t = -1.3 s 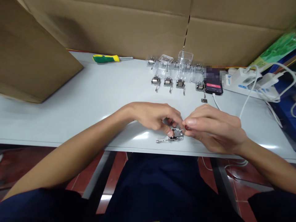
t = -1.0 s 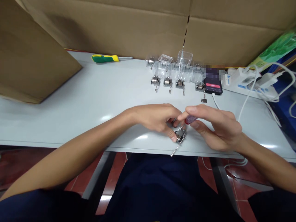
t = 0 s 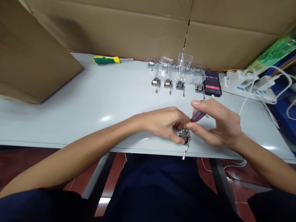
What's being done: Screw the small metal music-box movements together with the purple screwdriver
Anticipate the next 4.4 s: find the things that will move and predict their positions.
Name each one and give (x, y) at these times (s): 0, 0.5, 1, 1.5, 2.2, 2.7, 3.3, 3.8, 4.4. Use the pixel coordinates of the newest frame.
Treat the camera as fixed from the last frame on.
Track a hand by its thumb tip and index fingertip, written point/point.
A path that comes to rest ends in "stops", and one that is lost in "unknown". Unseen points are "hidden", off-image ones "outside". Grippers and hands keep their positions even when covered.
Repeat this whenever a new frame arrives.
purple screwdriver: (195, 118) (194, 115) (196, 118) (197, 123) (196, 124) (195, 120) stops
metal music-box movement with crank: (185, 136) (185, 137) (184, 138) (183, 137) (177, 135) (180, 136) (183, 137) stops
left hand: (184, 142)/(183, 134) (183, 145)/(180, 136) (182, 144)/(180, 135) (178, 139)/(178, 136) (172, 136)/(182, 139) (176, 139)/(180, 137) (179, 143)/(182, 135) (179, 142)/(183, 135) (185, 145)/(186, 133)
right hand: (191, 126)/(198, 107) (193, 124)/(199, 101) (193, 127)/(197, 105) (193, 127)/(194, 112) (191, 132)/(194, 114) (195, 127)/(194, 104) (194, 127)/(196, 106) (192, 126)/(196, 107) (196, 125)/(194, 110)

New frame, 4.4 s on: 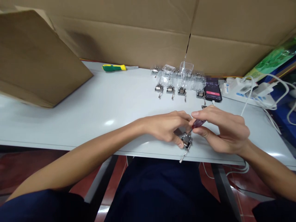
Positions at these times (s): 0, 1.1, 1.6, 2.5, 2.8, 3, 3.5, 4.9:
purple screwdriver: (196, 125) (197, 126) (197, 126) (198, 127) (197, 126) (197, 126) (196, 125) (212, 113)
left hand: (187, 149)/(188, 137) (182, 144)/(187, 136) stops
right hand: (197, 129)/(196, 115) (195, 134)/(199, 118) (195, 135)/(197, 118) (196, 136)/(198, 117) (196, 135)/(197, 115) (195, 135)/(198, 115) (194, 135)/(198, 115) (205, 120)/(221, 97)

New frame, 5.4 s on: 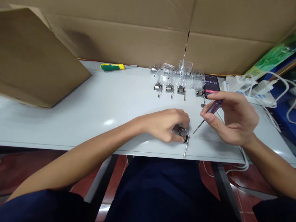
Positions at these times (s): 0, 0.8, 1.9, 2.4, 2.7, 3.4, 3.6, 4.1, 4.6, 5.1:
purple screwdriver: (210, 112) (199, 118) (197, 119) (195, 120) (196, 118) (196, 118) (196, 118) (197, 119) (200, 119) (200, 124)
metal music-box movement with crank: (184, 135) (184, 123) (180, 125) (179, 125) (181, 126) (182, 126) (181, 126) (181, 126) (180, 118) (180, 117)
left hand: (182, 141)/(185, 134) (188, 133)/(176, 120) (180, 131)/(185, 126) (180, 131)/(186, 126) (182, 131)/(186, 126) (180, 131)/(184, 126) (181, 131)/(185, 126) (181, 132)/(183, 126) (174, 121)/(184, 117) (179, 117)/(181, 118)
right hand: (203, 118)/(212, 96) (196, 123)/(193, 123) (185, 123)/(190, 124) (185, 126)/(189, 125) (186, 128)/(191, 124) (188, 129)/(191, 124) (189, 130)/(191, 124) (191, 129)/(191, 125) (192, 128)/(189, 124) (192, 133)/(188, 129)

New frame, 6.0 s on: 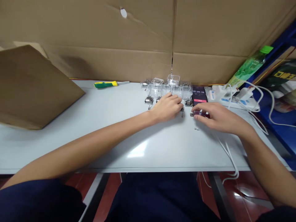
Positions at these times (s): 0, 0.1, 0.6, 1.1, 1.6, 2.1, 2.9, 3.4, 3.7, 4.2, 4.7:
purple screwdriver: (202, 113) (204, 110) (204, 102) (212, 98) (203, 101) (200, 104) (195, 107) (193, 114) (194, 117) (190, 119) (190, 123)
metal music-box movement with crank: (181, 109) (180, 105) (179, 104) (178, 103) stops
metal music-box movement with crank: (188, 102) (188, 102) (189, 102) (184, 118) (168, 130) (167, 131) (168, 131) (169, 129) (167, 129) stops
small dark metal comb plate: (192, 115) (192, 115) (192, 115) (192, 115) (192, 115) (190, 117) (187, 120) (179, 126) (184, 134) (186, 134) (184, 137)
left hand: (179, 107)/(177, 110) (178, 104)/(177, 106) (186, 103)/(185, 103) (179, 118)/(183, 120) (164, 127)/(173, 131) (168, 134)/(175, 133) (169, 135)/(175, 130) (175, 128)/(182, 121) (177, 130)/(179, 132) (176, 136)/(180, 131) (180, 138)/(182, 139)
right hand: (196, 117)/(192, 115) (198, 112)/(193, 110) (200, 104)/(197, 103) (208, 94)/(205, 91) (202, 97)/(203, 92) (200, 100)/(201, 95) (196, 105)/(198, 98) (195, 114)/(198, 105) (194, 118)/(199, 108) (189, 117)/(189, 113) (192, 122)/(191, 115)

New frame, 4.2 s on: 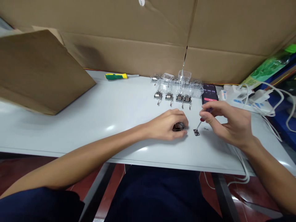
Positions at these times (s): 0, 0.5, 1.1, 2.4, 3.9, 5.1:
purple screwdriver: (204, 117) (205, 120) (212, 120) (197, 126) (195, 127) (214, 108)
small dark metal comb plate: (196, 132) (193, 135) hidden (182, 125) (182, 129) hidden
left hand: (186, 133)/(189, 128) (189, 135)/(191, 136) (191, 184)/(184, 166) (182, 124)/(183, 127) (179, 132)/(187, 133) (179, 132)/(187, 131)
right hand: (203, 114)/(204, 110) (206, 119)/(207, 112) (213, 114)/(216, 109) (189, 129)/(186, 127) (189, 131)/(184, 131) (209, 106)/(206, 97)

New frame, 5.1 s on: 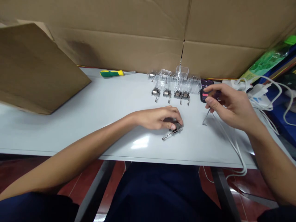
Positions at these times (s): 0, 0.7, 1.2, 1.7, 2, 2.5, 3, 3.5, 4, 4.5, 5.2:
purple screwdriver: (212, 104) (208, 110) (202, 112) (201, 112) (200, 113) (199, 114) (199, 115) (193, 117) (192, 118) (193, 118) (196, 122)
metal music-box movement with crank: (176, 128) (175, 130) (176, 131) (176, 131) (176, 131) (176, 131) (176, 132) (176, 133) (180, 135) stops
tiny metal screw: (203, 124) (190, 126) (181, 127) (180, 127) (180, 127) (180, 128) (180, 128) hidden hidden hidden hidden
left hand: (177, 129)/(185, 127) (176, 132)/(184, 128) (178, 135)/(184, 129) (177, 135)/(184, 128) (177, 135)/(184, 130) (177, 134)/(184, 130) (178, 135)/(184, 130) (178, 136)/(184, 130) (183, 140)/(187, 132) (183, 141)/(186, 133) (180, 143)/(185, 136)
right hand: (207, 101)/(204, 92) (207, 105)/(207, 93) (197, 113)/(200, 99) (195, 114)/(198, 102) (196, 115)/(198, 102) (194, 116)/(196, 103) (194, 117)/(195, 108) (194, 124)/(190, 100) (190, 124)/(193, 104) (192, 124)/(191, 109) (191, 125)/(193, 109)

